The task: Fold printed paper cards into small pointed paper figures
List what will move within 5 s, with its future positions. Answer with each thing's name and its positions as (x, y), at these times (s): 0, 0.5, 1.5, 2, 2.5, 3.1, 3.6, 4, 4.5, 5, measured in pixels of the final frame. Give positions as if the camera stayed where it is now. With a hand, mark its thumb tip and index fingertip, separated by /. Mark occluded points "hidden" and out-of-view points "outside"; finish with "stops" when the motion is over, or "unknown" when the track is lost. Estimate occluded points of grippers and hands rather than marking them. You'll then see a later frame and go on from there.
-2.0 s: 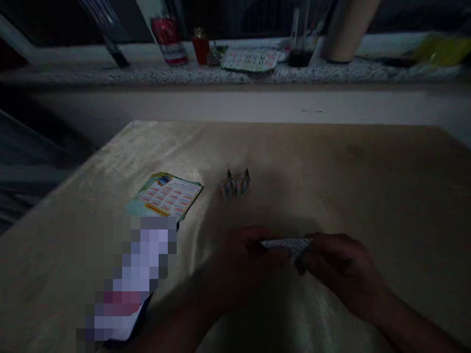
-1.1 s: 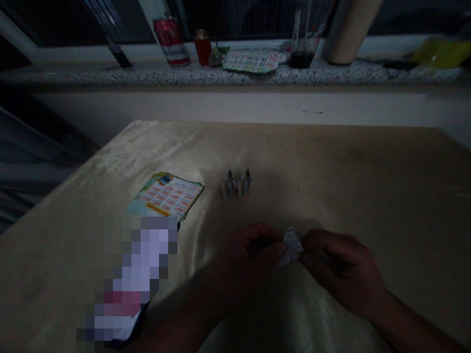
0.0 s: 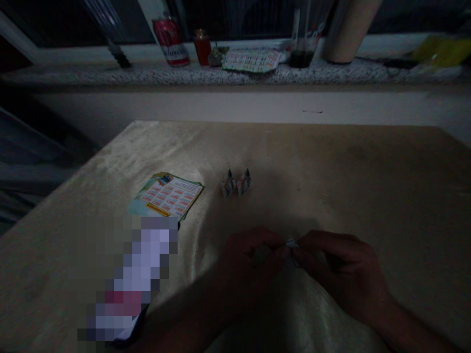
small folded printed paper card: (291, 249) (290, 249) (289, 251) (286, 256) (289, 247) (283, 240) (287, 236) (286, 239) (288, 243) (287, 249)
left hand: (287, 250)/(288, 253) (289, 251)/(292, 252) (286, 246)/(287, 249) (284, 244)/(284, 250) (287, 246)/(288, 248) (282, 237)/(278, 231) (281, 240)/(279, 242) (286, 244)/(285, 252) (288, 245)/(290, 253) (288, 247)/(288, 255)
right hand: (291, 252)/(293, 264) (291, 251)/(291, 262) (291, 250)/(292, 263) (288, 250)/(288, 261) (291, 244)/(292, 257) (294, 250)/(284, 231) (290, 244)/(292, 254) (289, 247)/(296, 262) (291, 248)/(297, 263) (289, 249)/(294, 266)

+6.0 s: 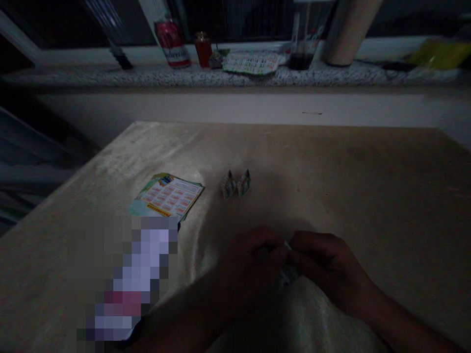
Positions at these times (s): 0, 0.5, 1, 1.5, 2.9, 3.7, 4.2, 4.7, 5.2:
small folded printed paper card: (288, 265) (290, 273) (290, 268) (287, 244) (284, 233) (286, 233) (297, 243) (291, 247) (298, 253)
left hand: (285, 251)/(285, 261) (285, 253)/(283, 264) (285, 249)/(282, 263) (286, 240)/(287, 255) (285, 239)/(284, 229) (287, 242)/(285, 231) (287, 251)/(296, 240) (285, 237)/(285, 233) (291, 249)/(292, 238)
right hand: (287, 255)/(303, 274) (289, 259)/(309, 278) (287, 253)/(301, 275) (292, 244)/(298, 266) (287, 251)/(281, 237) (291, 246)/(284, 234) (298, 243)/(290, 230) (295, 249)/(291, 231) (296, 247)/(293, 230)

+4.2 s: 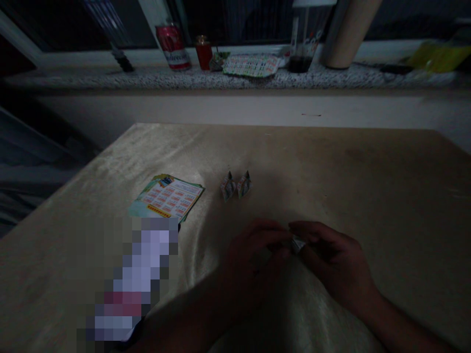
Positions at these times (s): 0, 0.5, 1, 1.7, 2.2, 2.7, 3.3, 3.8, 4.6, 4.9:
small folded printed paper card: (297, 244) (290, 249) (297, 254) (303, 263) (303, 266) (305, 269) (299, 270) (291, 243) stops
left hand: (287, 253)/(295, 241) (285, 238)/(285, 234) (290, 250)/(292, 240) (295, 258)/(295, 245) (302, 267)/(303, 252) (306, 280)/(304, 259) (315, 299)/(309, 255) (295, 253)/(285, 235) (290, 250)/(288, 244) (289, 249)/(287, 246)
right hand: (298, 245)/(290, 232) (295, 251)/(291, 232) (295, 248)/(292, 232) (293, 256)/(291, 237) (294, 261)/(287, 239) (290, 270)/(287, 243) (290, 269)/(282, 245) (288, 268)/(290, 228) (292, 251)/(290, 244) (293, 247)/(289, 247)

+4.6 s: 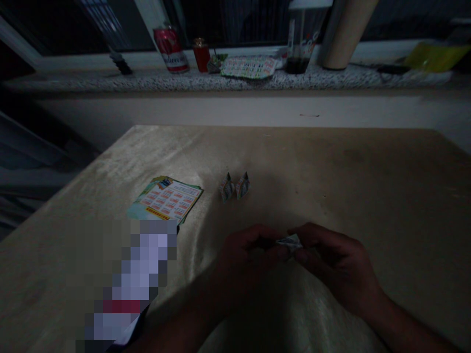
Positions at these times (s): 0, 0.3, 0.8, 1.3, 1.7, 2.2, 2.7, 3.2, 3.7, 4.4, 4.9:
small folded printed paper card: (291, 244) (290, 246) (291, 253) (293, 259) (293, 255) (291, 254) (291, 250) (286, 249) (289, 246) (290, 256) (288, 257)
left hand: (288, 251)/(286, 245) (288, 250)/(286, 247) (299, 265)/(292, 258) (295, 265)/(298, 266) (301, 262)/(299, 262) (297, 255)/(303, 262) (292, 259)/(295, 250) (296, 265)/(284, 235) (283, 251)/(295, 252) (294, 255)/(294, 267) (293, 257)/(291, 267)
right hand: (290, 252)/(289, 246) (291, 248)/(288, 248) (293, 249)/(297, 258) (298, 251)/(302, 267) (301, 245)/(308, 267) (296, 242)/(306, 263) (296, 239)/(296, 254) (294, 240)/(299, 258) (297, 238)/(298, 258) (299, 244)/(310, 264) (289, 252)/(303, 273)

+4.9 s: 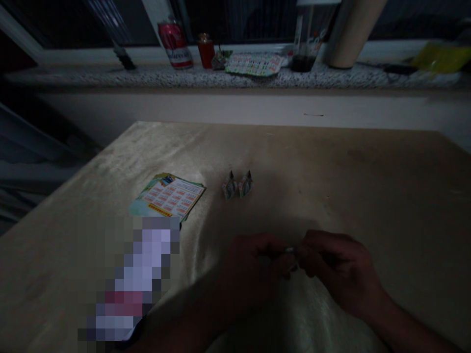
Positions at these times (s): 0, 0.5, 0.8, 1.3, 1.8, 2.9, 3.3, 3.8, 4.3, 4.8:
small folded printed paper card: (291, 256) (292, 253) (294, 256) (298, 259) (299, 255) (296, 250) (296, 250) (297, 245) (297, 246) (296, 250)
left hand: (297, 257)/(295, 267) (292, 258)/(294, 266) (300, 252)/(293, 263) (300, 257)/(304, 279) (299, 260)/(297, 289) (289, 250)/(284, 276) (291, 251)/(287, 275) (296, 259)/(304, 262) (284, 248)/(291, 248) (284, 249)/(289, 251)
right hand: (294, 251)/(306, 273) (294, 245)/(308, 272) (296, 247)/(304, 275) (298, 247)/(307, 282) (301, 245)/(309, 282) (310, 245)/(307, 276) (305, 244)/(307, 275) (311, 237)/(308, 264) (309, 240)/(306, 265) (306, 243)/(305, 266)

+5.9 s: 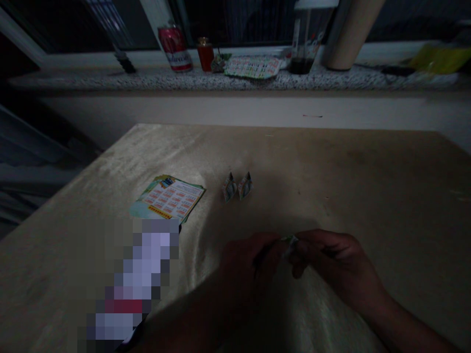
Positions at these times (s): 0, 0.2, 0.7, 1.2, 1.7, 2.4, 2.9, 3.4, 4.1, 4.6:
small folded printed paper card: (289, 245) (290, 242) (296, 249) (294, 248) (293, 248) (292, 252) (291, 257) (291, 257) (289, 253) (290, 249)
left hand: (281, 244)/(288, 248) (280, 242)/(285, 238) (284, 265)/(290, 253) (286, 262)/(289, 256) (285, 258)/(288, 264) (287, 251)/(294, 262) (284, 261)/(294, 264) (290, 255)/(292, 265) (287, 252)/(291, 260) (287, 250)/(289, 255)
right hand: (293, 245)/(287, 249) (295, 246)/(290, 240) (300, 258)/(304, 242) (305, 260)/(302, 259) (300, 253)/(302, 259) (293, 253)/(293, 263) (294, 254)/(308, 288) (291, 258)/(311, 287) (291, 251)/(299, 282) (295, 247)/(301, 281)

